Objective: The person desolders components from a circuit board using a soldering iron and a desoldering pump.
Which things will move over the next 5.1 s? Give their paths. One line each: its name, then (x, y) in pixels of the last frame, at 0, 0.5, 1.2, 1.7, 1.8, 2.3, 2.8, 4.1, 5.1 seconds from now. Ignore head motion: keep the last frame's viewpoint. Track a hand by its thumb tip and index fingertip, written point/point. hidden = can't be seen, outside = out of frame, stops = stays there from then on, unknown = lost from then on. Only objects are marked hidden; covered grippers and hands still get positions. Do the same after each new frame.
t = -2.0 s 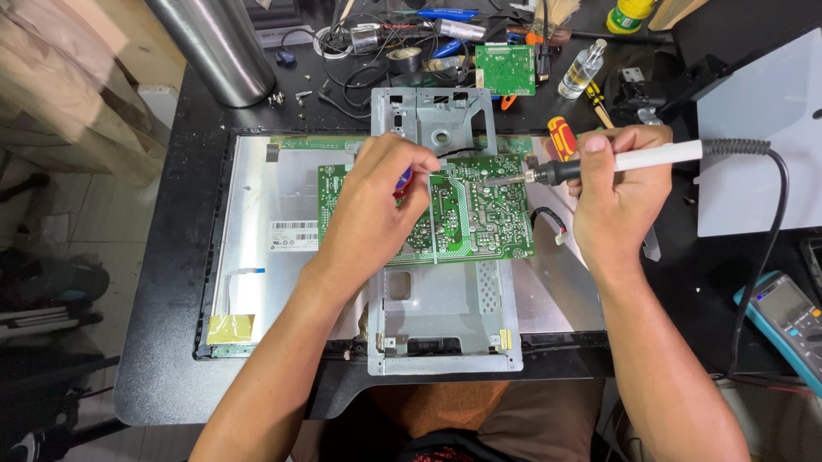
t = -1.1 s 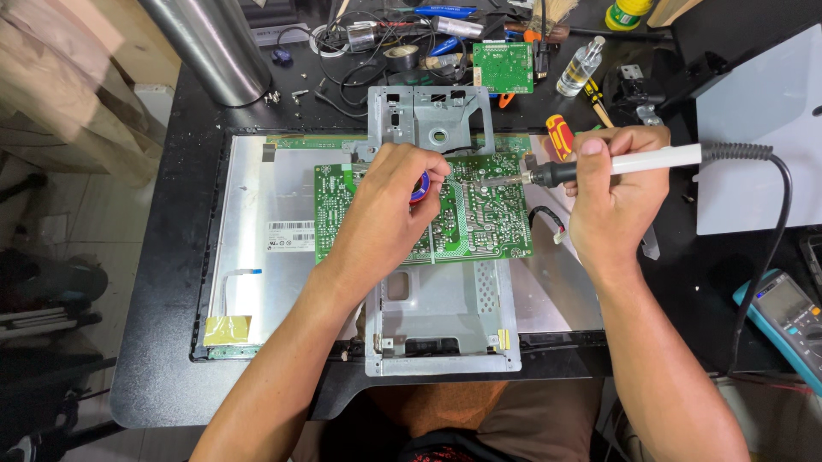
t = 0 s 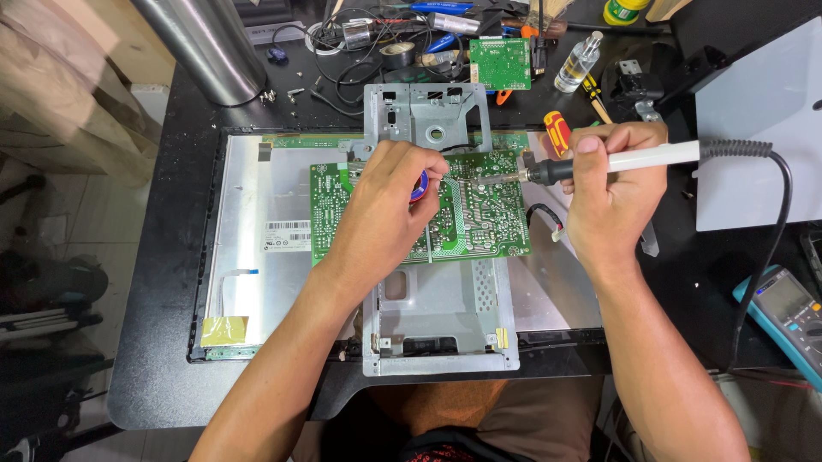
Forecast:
blue and red solder wire spool: (419, 185) (421, 186) (426, 186) (374, 161) (371, 161) (356, 161) (375, 167) (380, 169) (384, 173)
left hand: (436, 190)/(440, 167) (437, 189)/(441, 168) (441, 189)/(445, 170) (394, 155)/(397, 143) (390, 147)/(393, 140) (375, 149)/(393, 144) (403, 169)/(405, 146) (409, 173)/(408, 153) (411, 175)/(410, 156)

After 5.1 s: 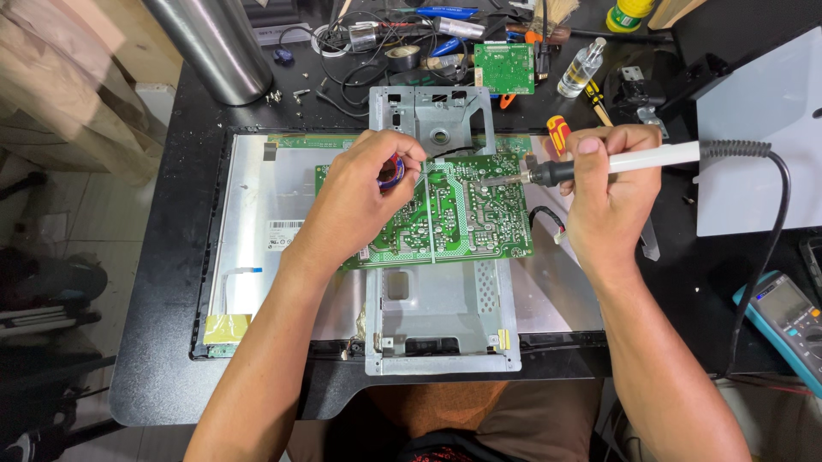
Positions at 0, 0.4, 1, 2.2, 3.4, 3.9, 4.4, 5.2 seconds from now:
right hand: (590, 138)/(603, 158) (591, 141)/(605, 160) (589, 140)/(604, 159) (588, 126)/(590, 143) (589, 128)/(596, 150) (585, 128)/(591, 145) (588, 128)/(601, 146) (585, 126)/(590, 145)

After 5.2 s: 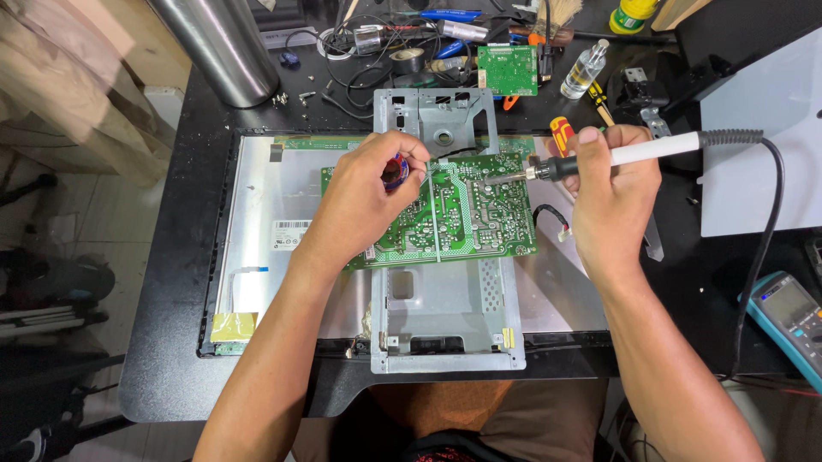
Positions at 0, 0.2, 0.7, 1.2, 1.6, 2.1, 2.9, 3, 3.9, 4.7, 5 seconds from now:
white-handled soldering iron: (619, 155) (601, 157) (641, 154) (630, 155) (623, 158) (622, 158) (624, 160) (624, 160) (621, 186) stops
blue and red solder wire spool: (394, 172) (396, 169) (374, 161) (376, 166) (377, 167) (377, 167) (378, 168) (378, 168) (369, 164) stops
left hand: (423, 173)/(420, 156) (424, 173)/(421, 157) (407, 163)/(403, 147) (408, 167)/(405, 150) (409, 167)/(406, 149) (408, 167)/(405, 149) (410, 170)/(407, 151) (410, 170)/(407, 151) (389, 164)/(391, 144) (397, 167)/(387, 150) (396, 169)/(386, 152)
right hand: (589, 131)/(594, 149) (567, 137)/(577, 157) (622, 125)/(629, 144) (609, 129)/(621, 146) (599, 132)/(610, 152) (595, 134)/(608, 153) (600, 135)/(608, 153) (599, 134)/(607, 152) (594, 154)/(611, 179) (590, 151)/(606, 181) (599, 153)/(615, 179)

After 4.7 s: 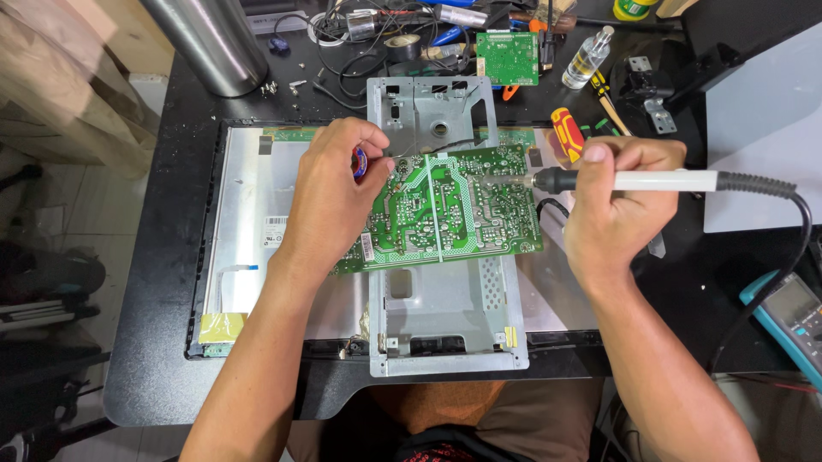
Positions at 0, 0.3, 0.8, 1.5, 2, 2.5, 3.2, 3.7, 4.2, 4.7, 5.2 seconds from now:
white-handled soldering iron: (624, 181) (627, 185) (622, 178) (616, 176) (615, 174) (619, 173) (622, 175) (626, 172) (627, 170) (633, 165) (628, 161)
right hand: (594, 145)/(610, 176) (604, 146)/(620, 174) (591, 144)/(611, 170) (585, 145)/(598, 170) (585, 144)/(596, 170) (592, 140)/(604, 165) (592, 143)/(608, 168) (599, 139)/(614, 167) (601, 134)/(613, 166) (606, 130)/(623, 156) (598, 127)/(612, 155)

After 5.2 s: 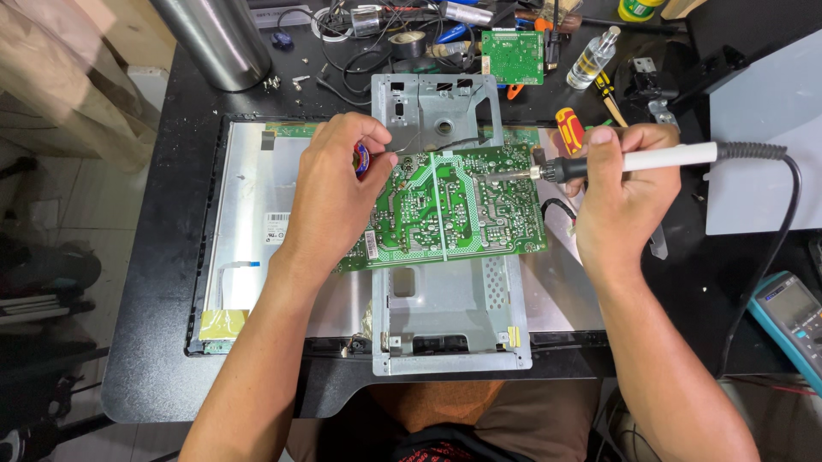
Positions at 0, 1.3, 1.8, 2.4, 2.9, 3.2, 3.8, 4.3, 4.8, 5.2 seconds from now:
white-handled soldering iron: (632, 160) (654, 147) (656, 137) (643, 125) (639, 127) (639, 131) (633, 133) (651, 147) (638, 150) (634, 154)
blue and red solder wire spool: (361, 158) (360, 155) (359, 158) (358, 161) (352, 163) (365, 170) (384, 175) (387, 152) (412, 164) hidden
left hand: (392, 158)/(382, 141) (382, 146)/(383, 132) (379, 136)/(383, 130) (377, 159)/(387, 141) (373, 143)/(381, 131) (393, 153)/(399, 141) (407, 174)/(408, 164) (415, 176)/(429, 162) (436, 162)/(444, 146) (442, 166)/(452, 154)
right hand: (603, 126)/(616, 154) (658, 118)/(649, 127) (640, 115)/(639, 112) (628, 122)/(636, 112) (627, 126)/(628, 114) (627, 126)/(626, 113) (638, 130)/(638, 119) (635, 134)/(639, 131) (611, 144)/(614, 141) (608, 143)/(616, 141)

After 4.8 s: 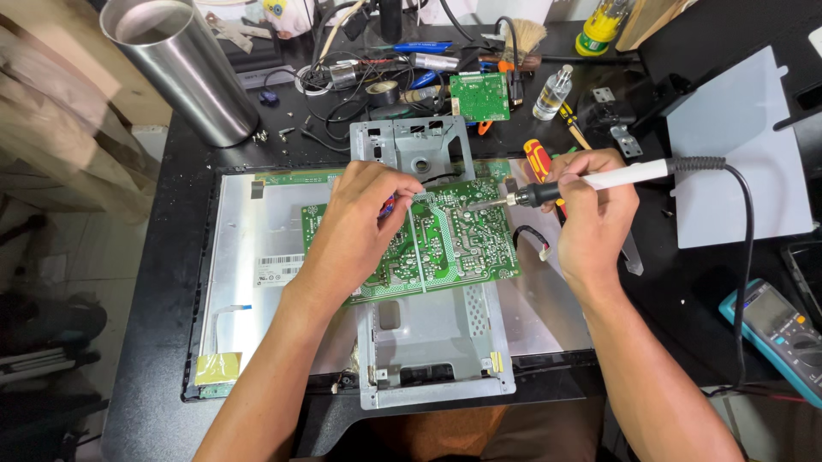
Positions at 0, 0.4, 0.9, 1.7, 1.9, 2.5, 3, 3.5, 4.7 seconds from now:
white-handled soldering iron: (591, 181) (588, 185) (584, 189) (582, 187) (581, 187) (581, 188) (590, 189) (612, 169) (674, 136)
blue and red solder wire spool: (387, 207) hidden hidden hidden hidden hidden (363, 196) (273, 202) (273, 221)
left hand: (409, 204)/(414, 189) (414, 207)/(421, 196) (410, 208)/(419, 193) (414, 211)/(417, 198) (415, 210)/(418, 198) (420, 211)/(421, 200) (388, 190)/(388, 174) (278, 210)/(277, 199) (419, 66)/(428, 40)
right hand: (566, 177)/(569, 174) (563, 177)/(570, 174) (560, 182)/(567, 177) (556, 180)/(563, 176) (557, 179)/(564, 175) (557, 180)/(562, 180) (564, 181)/(569, 177) (596, 153)/(601, 155) (673, 114)/(652, 114)

